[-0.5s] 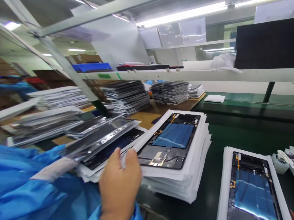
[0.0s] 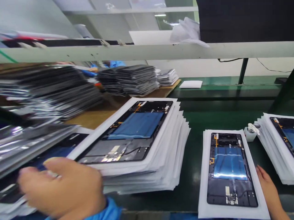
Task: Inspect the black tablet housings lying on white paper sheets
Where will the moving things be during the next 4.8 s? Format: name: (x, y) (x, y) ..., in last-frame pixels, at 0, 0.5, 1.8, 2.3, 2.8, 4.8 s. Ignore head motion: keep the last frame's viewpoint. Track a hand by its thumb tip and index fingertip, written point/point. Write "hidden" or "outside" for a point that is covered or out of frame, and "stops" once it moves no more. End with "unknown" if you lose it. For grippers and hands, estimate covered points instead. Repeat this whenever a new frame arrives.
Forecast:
black tablet housing: (230, 167) (230, 168) hidden hidden (223, 187) (138, 129)
white paper sheet: (205, 171) (205, 156) (230, 183) (234, 187) (251, 199) (110, 167)
right hand: (257, 169)/(256, 168) (246, 154)/(244, 158) (249, 178)/(251, 177) (253, 186)/(254, 182) (250, 176)/(237, 176) (243, 155)/(244, 164)

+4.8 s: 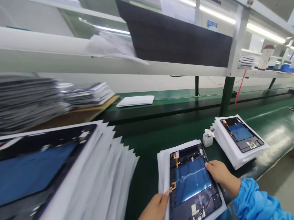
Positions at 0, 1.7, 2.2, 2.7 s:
black tablet housing: (193, 182) hidden (155, 215) (185, 207)
white paper sheet: (166, 174) hidden (192, 201) (151, 213)

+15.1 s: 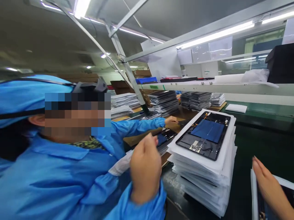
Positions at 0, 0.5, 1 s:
black tablet housing: (278, 205) outside outside

